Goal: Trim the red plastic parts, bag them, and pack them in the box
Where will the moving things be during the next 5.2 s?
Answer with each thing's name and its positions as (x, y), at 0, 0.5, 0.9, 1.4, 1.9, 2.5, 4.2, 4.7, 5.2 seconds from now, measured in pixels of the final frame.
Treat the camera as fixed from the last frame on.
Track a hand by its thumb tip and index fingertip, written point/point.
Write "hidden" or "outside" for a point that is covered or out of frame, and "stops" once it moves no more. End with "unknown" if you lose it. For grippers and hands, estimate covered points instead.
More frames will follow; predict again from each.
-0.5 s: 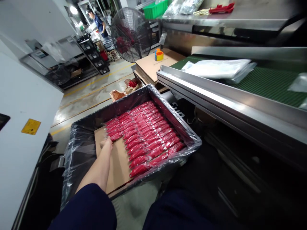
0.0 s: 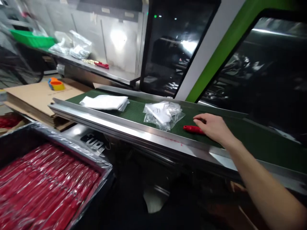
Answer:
red plastic handle part: (194, 130) (203, 126) (209, 174) (199, 195) (189, 194) (183, 196) (160, 197) (157, 197) (153, 198)
small clear plastic bag: hidden hidden hidden hidden hidden hidden hidden (161, 119) (175, 174)
right hand: (194, 120)/(194, 119) (213, 128)/(213, 128) (241, 192)/(234, 178) (225, 204)/(217, 192) (207, 204)/(203, 200) (202, 207)/(197, 202) (175, 177)/(169, 176) (161, 124)/(164, 125) (174, 193)/(174, 206)

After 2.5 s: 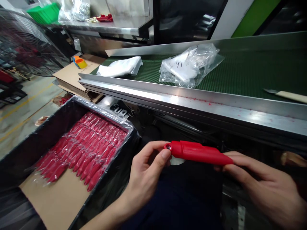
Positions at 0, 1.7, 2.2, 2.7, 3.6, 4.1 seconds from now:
red plastic handle part: (198, 153) (170, 150) (166, 150) (160, 149) (192, 153) (198, 158)
small clear plastic bag: hidden hidden (179, 72) (188, 130) (181, 158) (181, 149)
right hand: (223, 166)/(217, 161) (188, 132)/(180, 132) (179, 80)/(184, 80) (185, 148)/(184, 159) (218, 169)/(214, 159) (220, 196)/(218, 181)

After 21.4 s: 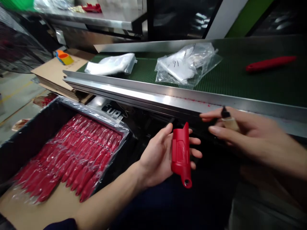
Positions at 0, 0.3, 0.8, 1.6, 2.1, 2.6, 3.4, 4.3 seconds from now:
red plastic handle part: (182, 155) (189, 158) (196, 140) (192, 136) (187, 158) (177, 162) (179, 171) (177, 154)
cream-handled trimming knife: (230, 123) (217, 129) (242, 141) (233, 143) (223, 134) (216, 139) (220, 142) (214, 180)
left hand: (171, 125)/(197, 132) (176, 130)/(198, 145) (173, 126)/(186, 127) (160, 121)/(176, 124) (194, 151)/(189, 129) (184, 151)/(187, 141) (185, 158)/(186, 148) (182, 136)/(184, 132)
right hand: (213, 128)/(206, 117) (205, 136)/(198, 135) (224, 143)/(223, 139) (218, 142)/(212, 140) (204, 139)/(197, 141) (213, 148)/(197, 135) (215, 154)/(199, 137) (209, 185)/(187, 173)

